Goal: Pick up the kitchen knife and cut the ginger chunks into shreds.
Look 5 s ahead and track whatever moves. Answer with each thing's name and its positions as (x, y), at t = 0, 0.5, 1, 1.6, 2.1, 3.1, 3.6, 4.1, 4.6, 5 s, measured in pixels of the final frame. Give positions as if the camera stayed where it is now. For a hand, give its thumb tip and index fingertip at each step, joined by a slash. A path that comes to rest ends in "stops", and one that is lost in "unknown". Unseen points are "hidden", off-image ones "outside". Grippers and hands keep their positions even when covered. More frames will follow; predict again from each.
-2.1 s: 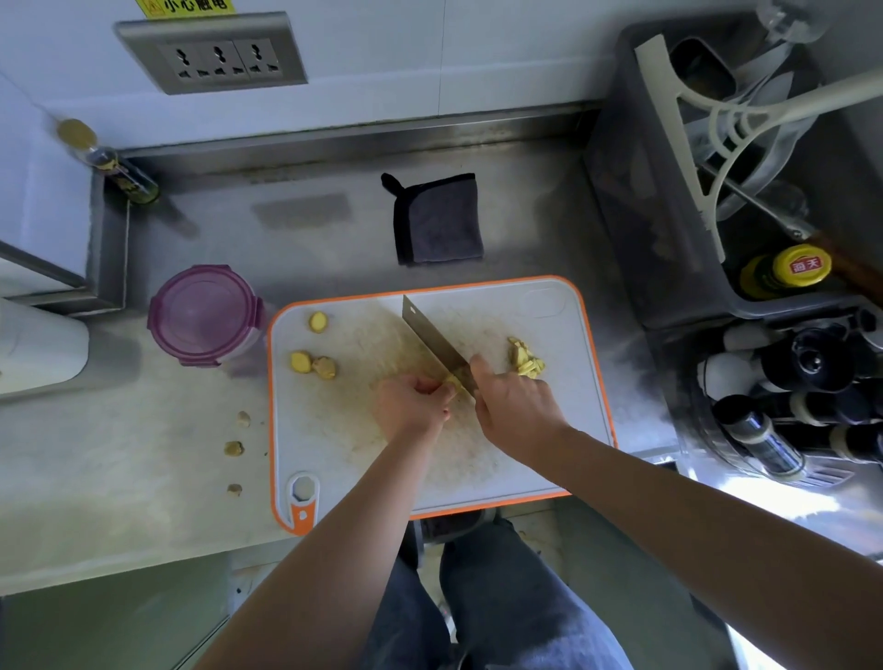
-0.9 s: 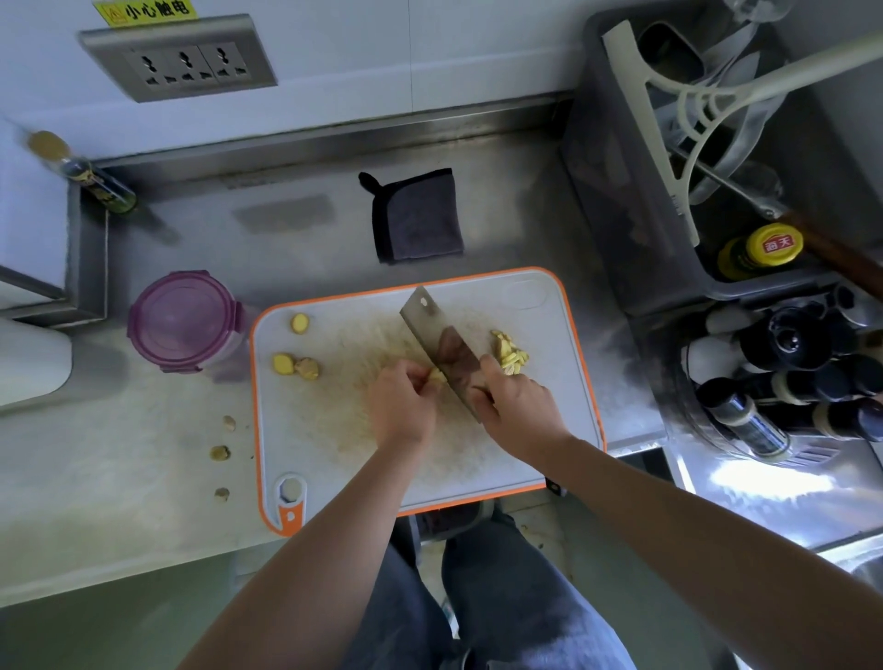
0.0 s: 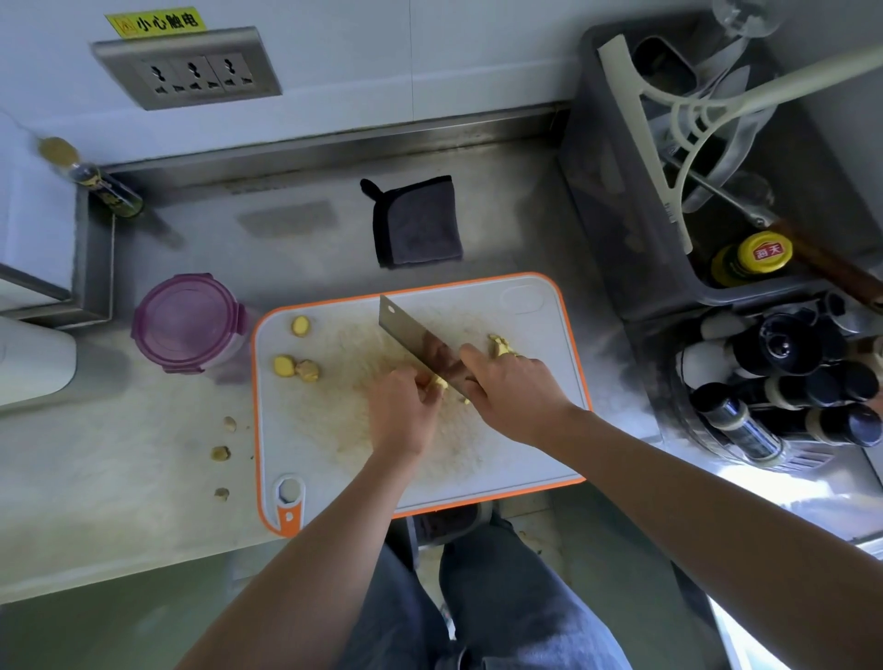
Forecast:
kitchen cleaver with black handle: (443, 359) (445, 359) (440, 357) (440, 366) (443, 362) (435, 372) (440, 354) (434, 366) (427, 369) (446, 352)
left hand: (440, 380)/(434, 386) (441, 378)/(437, 381) (440, 377)/(438, 386) (435, 375)/(426, 384) (431, 383)/(433, 404) (429, 384)/(430, 400) (429, 381)/(430, 397) (428, 388)/(430, 403) (428, 389)/(431, 405) (431, 383)/(432, 396)
right hand: (467, 372)/(463, 357) (468, 371)/(465, 356) (463, 373)/(461, 358) (462, 387)/(462, 366) (461, 380)/(462, 358) (462, 395)/(455, 364) (454, 367)/(457, 352) (454, 382)/(450, 350) (456, 392)/(448, 364) (457, 365)/(462, 352)

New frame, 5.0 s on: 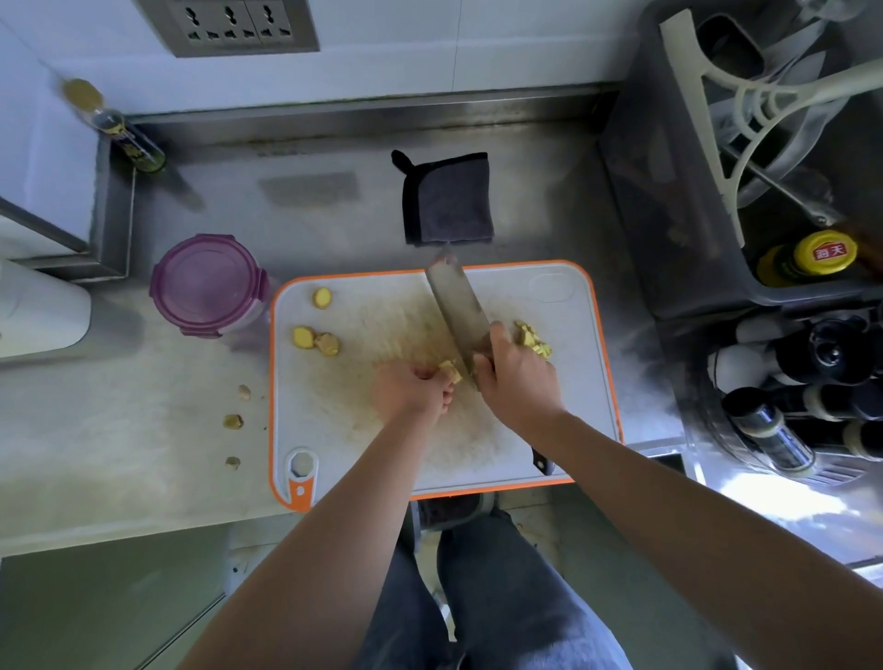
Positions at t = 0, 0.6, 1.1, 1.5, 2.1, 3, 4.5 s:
kitchen cleaver with black handle: (472, 336) (459, 350) (452, 352) (451, 348) (456, 344) (449, 349) (465, 348)
right hand: (482, 350)/(488, 337) (477, 369)/(477, 336) (477, 374)/(475, 347) (475, 373)/(474, 344) (476, 360)/(478, 335) (471, 374)/(472, 348) (480, 367)/(485, 343)

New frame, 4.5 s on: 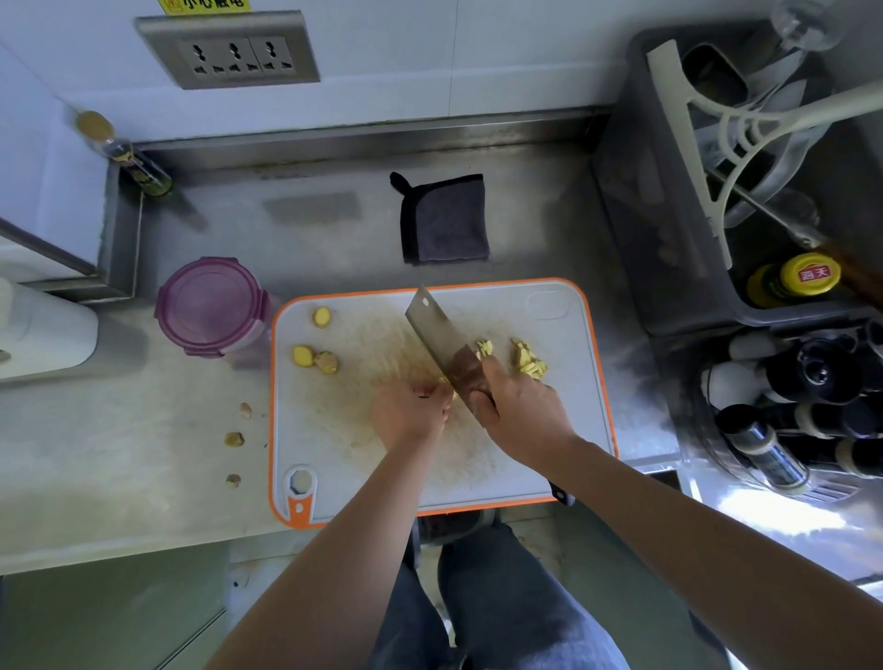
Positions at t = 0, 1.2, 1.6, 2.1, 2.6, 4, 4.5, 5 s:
kitchen cleaver with black handle: (461, 366) (464, 356) (474, 359) (530, 359) (546, 363) (475, 367) (440, 369) (343, 387)
left hand: (450, 382)/(453, 401) (440, 396)/(446, 408) (426, 389)/(439, 395) (411, 386)/(409, 392) (417, 386)/(417, 398) (453, 357)/(451, 372) (416, 362)/(409, 382) (321, 377)/(316, 405)
right hand: (475, 386)/(481, 361) (477, 373)/(484, 356) (485, 372)/(493, 352) (537, 370)/(545, 368) (550, 379)/(560, 380) (529, 370)/(513, 335) (488, 378)/(488, 357) (400, 385)/(418, 388)

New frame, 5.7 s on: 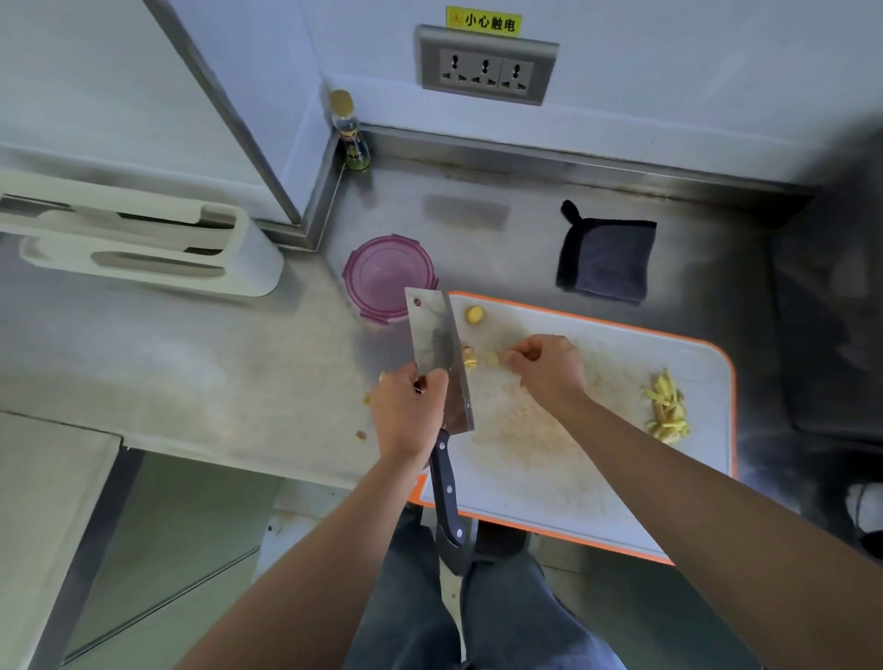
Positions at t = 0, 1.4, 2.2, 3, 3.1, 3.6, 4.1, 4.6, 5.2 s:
kitchen cleaver with black handle: (443, 384) (560, 338) (560, 338) (615, 364) (616, 377) (596, 392) (610, 399) stops
yellow ginger chunk: (475, 315) (475, 315) (478, 312) (587, 388) (583, 397) (568, 395) stops
left hand: (429, 375)/(421, 401) (488, 348)/(481, 345) (472, 304)/(468, 306) (592, 383)/(582, 384) (586, 391)/(577, 389) (569, 387)/(564, 386) (577, 395)/(569, 383) (571, 397)/(571, 393) (569, 381)/(556, 383)
right hand: (510, 353)/(509, 360) (571, 356)/(573, 368) (576, 364)/(572, 368) (632, 398)/(643, 410) (636, 412)/(646, 423) (612, 420)/(609, 406) (628, 424)/(624, 417) stops

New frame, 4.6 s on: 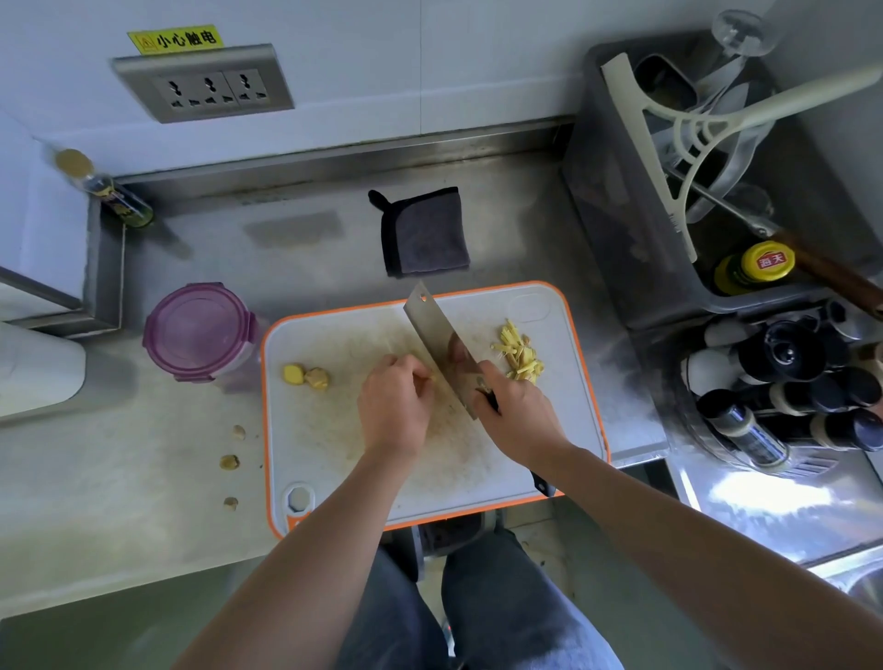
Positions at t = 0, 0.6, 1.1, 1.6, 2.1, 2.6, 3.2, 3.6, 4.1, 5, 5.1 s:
kitchen cleaver with black handle: (458, 366) (463, 366) (469, 364) (452, 371) (450, 361) (437, 373) (437, 359) (436, 369) (438, 353) (432, 369) (426, 367)
right hand: (481, 386)/(476, 377) (482, 384)/(477, 373) (490, 385)/(486, 377) (475, 393)/(473, 385) (472, 379)/(469, 371) (468, 397)/(461, 383) (460, 376)/(457, 370) (466, 393)/(459, 380) (459, 372)/(456, 367) (460, 391)/(455, 378) (457, 393)/(453, 379)

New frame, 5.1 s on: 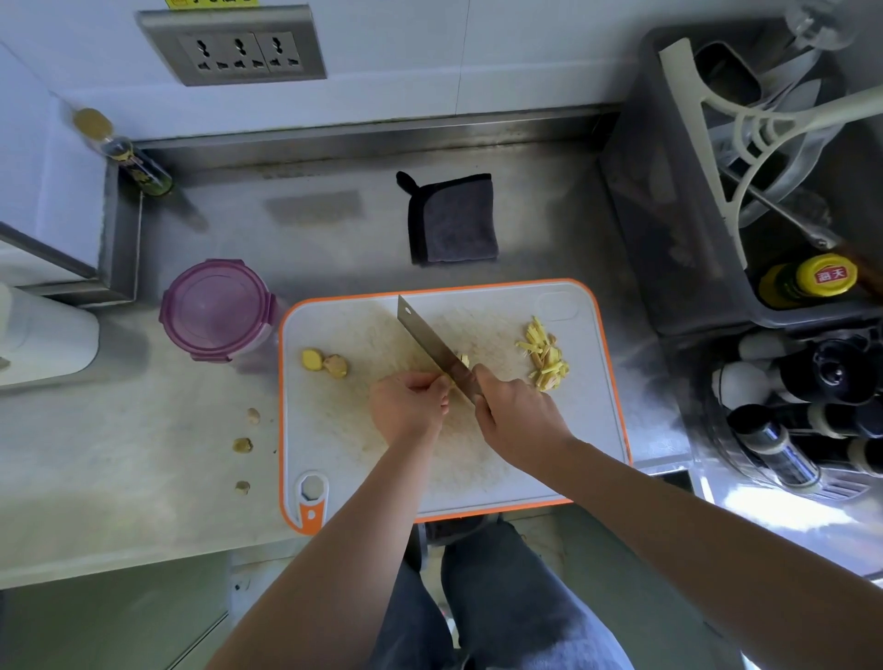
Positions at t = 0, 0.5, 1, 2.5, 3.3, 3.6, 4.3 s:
kitchen cleaver with black handle: (450, 362) (458, 358) (452, 366) (452, 343) (507, 358) (463, 371) (457, 359)
yellow ginger chunk: (446, 380) (448, 381) (447, 382) (447, 383) (483, 364) (497, 356) (497, 356)
left hand: (445, 377)/(447, 377) (444, 379)/(452, 380) (440, 378)/(449, 376) (442, 377)/(449, 378) (385, 390)/(393, 390) (336, 386)/(331, 372) (333, 362)/(328, 354)
right hand: (481, 391)/(476, 376) (481, 378)/(478, 366) (481, 392)/(477, 379) (467, 364)/(471, 357) (517, 379)/(512, 375) (477, 388)/(469, 370) (465, 376)/(463, 368)

